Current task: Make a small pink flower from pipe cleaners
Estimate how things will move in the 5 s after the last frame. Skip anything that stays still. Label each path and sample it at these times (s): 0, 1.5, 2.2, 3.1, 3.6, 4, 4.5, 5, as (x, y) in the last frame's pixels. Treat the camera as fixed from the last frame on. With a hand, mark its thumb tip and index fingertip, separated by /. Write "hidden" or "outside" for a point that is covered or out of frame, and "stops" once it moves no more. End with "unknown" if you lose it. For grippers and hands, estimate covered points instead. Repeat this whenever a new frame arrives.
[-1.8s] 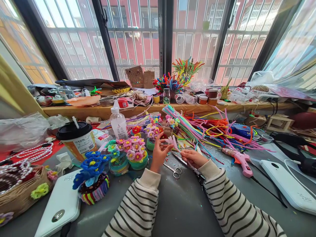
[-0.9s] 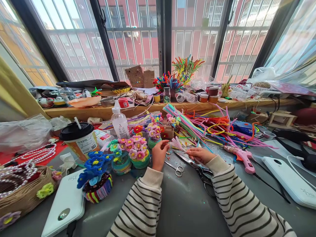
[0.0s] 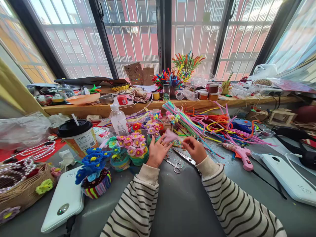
pink pipe cleaner flower: (172, 137) (166, 147) (179, 217) (176, 157) (175, 131) (168, 149) (167, 154) (171, 139)
left hand: (154, 135)/(166, 134) (155, 134)/(166, 132) (156, 135)/(167, 134) (155, 135)/(166, 133) (151, 134)/(164, 130) (149, 134)/(164, 129) (150, 134)/(165, 129) (161, 136)/(169, 133)
right hand: (181, 145)/(181, 146) (177, 151)/(175, 152) (171, 162)/(169, 163) unknown

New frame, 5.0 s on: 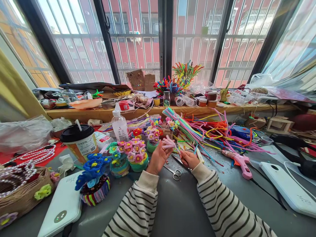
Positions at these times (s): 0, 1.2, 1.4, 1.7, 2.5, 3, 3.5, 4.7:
pink pipe cleaner flower: (171, 145) (160, 144) (161, 145) (163, 142) (172, 137) (168, 138) (175, 150) (176, 149)
large black-handled scissors: (188, 169) (190, 168) (198, 168) (213, 166) stops
left hand: (162, 142)/(169, 139) (162, 144)/(164, 142) (162, 143)/(164, 143) (167, 143)/(166, 144) (176, 148)/(179, 142) (168, 144)/(168, 140) (180, 152)/(179, 152) (176, 150)/(175, 155)
right hand: (181, 150)/(181, 157) (195, 172)/(193, 170) (203, 171)/(201, 167) (189, 167)/(188, 163) (137, 227)/(131, 216) (156, 199)/(152, 191) (181, 149)/(180, 149) (176, 155)/(177, 158)

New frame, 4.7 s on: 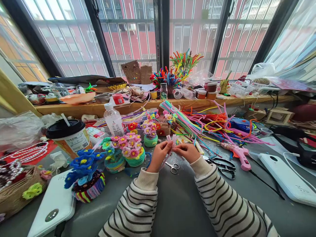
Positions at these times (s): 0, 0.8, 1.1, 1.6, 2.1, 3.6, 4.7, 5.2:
pink pipe cleaner flower: (172, 144) (179, 144) (179, 144) (175, 153) (175, 150) (175, 147) (176, 152) (174, 148)
left hand: (173, 144)/(172, 150) (174, 145)/(175, 146) (168, 144)/(169, 139) (177, 151)/(177, 153) (174, 147)/(174, 148) (172, 145)/(172, 145) (175, 148)/(174, 148) (169, 144)/(168, 146)
right hand: (173, 150)/(174, 152) (180, 141)/(181, 146) (180, 143)/(182, 148) (176, 155)/(179, 157) (177, 148)/(179, 150) (178, 145)/(177, 147) (174, 152)/(177, 156) (174, 145)/(176, 148)

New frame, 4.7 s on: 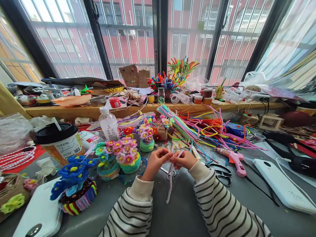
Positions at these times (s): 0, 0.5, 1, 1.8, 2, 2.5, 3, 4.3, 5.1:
pink pipe cleaner flower: (173, 159) (171, 154) (173, 155) (171, 156) (171, 152) (169, 153) stops
left hand: (172, 154)/(171, 154) (166, 150)/(165, 152) (172, 159)/(171, 156) (169, 153)/(168, 155) stops
right hand: (171, 158)/(174, 162) (171, 151)/(173, 154) (171, 154)/(173, 155) (172, 153)/(173, 152) (176, 149)/(176, 150) (174, 152)/(174, 153) (176, 150)/(175, 150) (173, 151)/(175, 151) (174, 154)/(168, 151)

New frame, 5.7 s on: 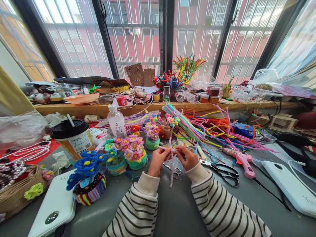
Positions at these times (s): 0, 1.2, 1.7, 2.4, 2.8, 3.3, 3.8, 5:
right hand: (177, 153)/(173, 149) (175, 151)/(175, 156) (177, 152)/(175, 151) (177, 152)/(179, 157) (178, 152)/(178, 153) (177, 156)/(174, 151) (177, 153)/(176, 153) (178, 150)/(178, 154)

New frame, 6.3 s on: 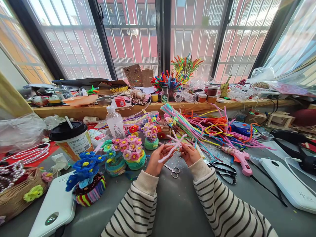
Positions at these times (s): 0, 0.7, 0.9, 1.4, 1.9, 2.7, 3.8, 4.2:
pink pipe cleaner flower: (177, 144) (171, 149) stops
left hand: (167, 145)/(173, 145) (170, 148)/(171, 149) (171, 149)/(172, 149) (170, 149)/(169, 147) (171, 150)/(170, 148) (170, 149)/(171, 148) stops
right hand: (182, 145)/(182, 144) (176, 150)/(175, 149) (176, 149)/(175, 149) (178, 148)/(179, 145) (176, 149)/(177, 149) (177, 153)/(172, 151) (176, 151)/(175, 148) (176, 152)/(174, 152)

